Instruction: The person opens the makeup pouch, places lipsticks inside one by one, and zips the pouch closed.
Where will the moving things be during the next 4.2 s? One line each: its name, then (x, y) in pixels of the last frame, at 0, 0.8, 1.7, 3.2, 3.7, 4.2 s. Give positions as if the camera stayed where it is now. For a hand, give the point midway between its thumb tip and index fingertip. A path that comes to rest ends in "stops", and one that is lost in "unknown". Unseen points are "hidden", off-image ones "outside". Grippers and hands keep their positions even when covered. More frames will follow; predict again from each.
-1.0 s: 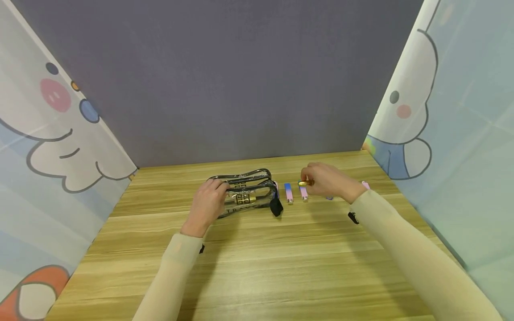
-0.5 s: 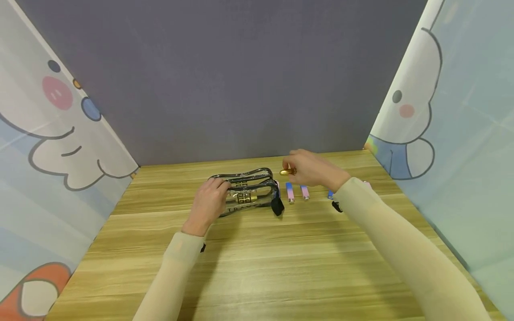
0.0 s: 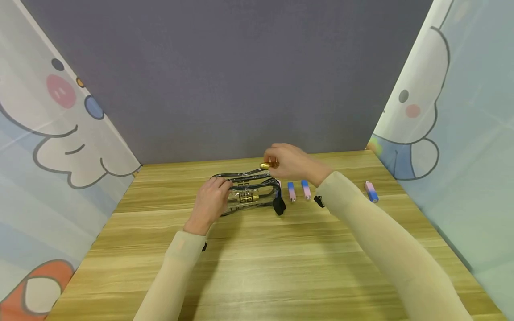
gold lipstick: (268, 166) (248, 177) hidden (255, 203) stops
right hand: (267, 169) (246, 181) (242, 185) (294, 172) (315, 176) (326, 180)

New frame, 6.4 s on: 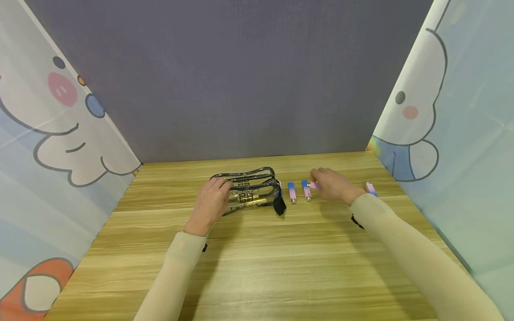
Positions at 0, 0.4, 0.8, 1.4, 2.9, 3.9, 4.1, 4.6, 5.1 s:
pink and blue lighter-shaped tube: (316, 186) (304, 180) (293, 174) (271, 167) (235, 205) stops
right hand: (321, 189) (309, 185) (295, 177) (270, 170) (247, 180) (278, 172) (284, 173) (289, 182) (289, 195)

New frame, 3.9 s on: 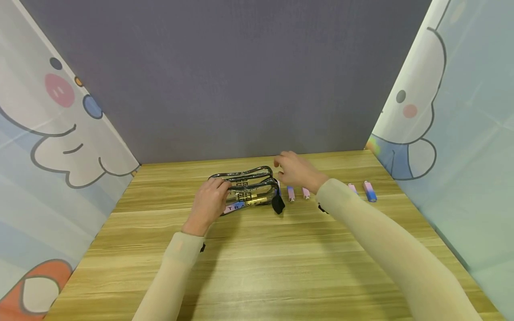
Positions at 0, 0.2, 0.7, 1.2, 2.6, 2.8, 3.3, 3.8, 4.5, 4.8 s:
pink and blue lighter-shaped tube: (291, 193) (291, 193) (291, 193) (290, 194) (286, 178) (285, 174) (278, 168) (263, 168) (245, 173) (242, 178)
right hand: (277, 172) (283, 173) (288, 182) (288, 195) (287, 180) (285, 177) (277, 170) (263, 169) (243, 174) (239, 179)

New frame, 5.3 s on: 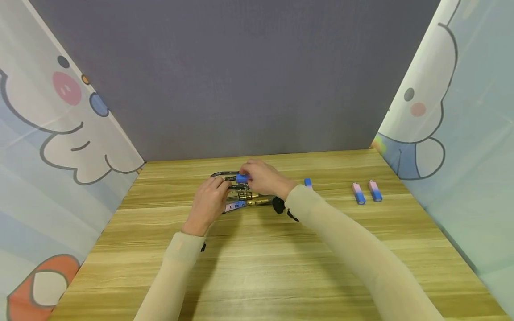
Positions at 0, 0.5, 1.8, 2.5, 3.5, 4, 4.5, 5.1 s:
pink and blue lighter-shaped tube: (245, 179) (258, 195) stops
pink and blue lighter-shaped tube: (308, 185) (308, 185) (308, 185) (310, 191) (304, 186) (297, 179) (288, 171) (274, 166)
right hand: (242, 179) (245, 174) (296, 170) (306, 182) (305, 189) (298, 181) (288, 174) (274, 168)

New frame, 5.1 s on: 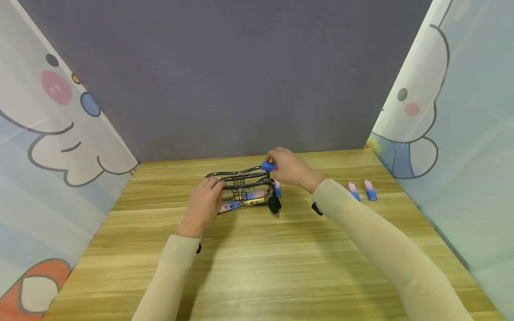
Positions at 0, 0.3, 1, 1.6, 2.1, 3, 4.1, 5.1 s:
pink and blue lighter-shaped tube: (270, 167) (264, 166) (246, 172) (241, 177) (244, 201) stops
right hand: (269, 168) (262, 167) (243, 173) (238, 179) (241, 174) (272, 169) (278, 190) (280, 188)

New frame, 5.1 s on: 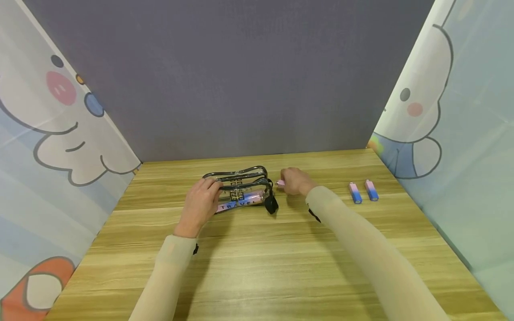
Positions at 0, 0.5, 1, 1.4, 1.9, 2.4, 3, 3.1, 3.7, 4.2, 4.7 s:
pink and blue lighter-shaped tube: (284, 185) (282, 176) (279, 169) (275, 165) (263, 166) (252, 172) (241, 176) (240, 177) (228, 204) stops
right hand: (282, 188) (284, 179) (283, 172) (279, 167) (266, 169) (254, 175) (241, 180) (240, 181) (240, 178) (256, 170) (285, 167)

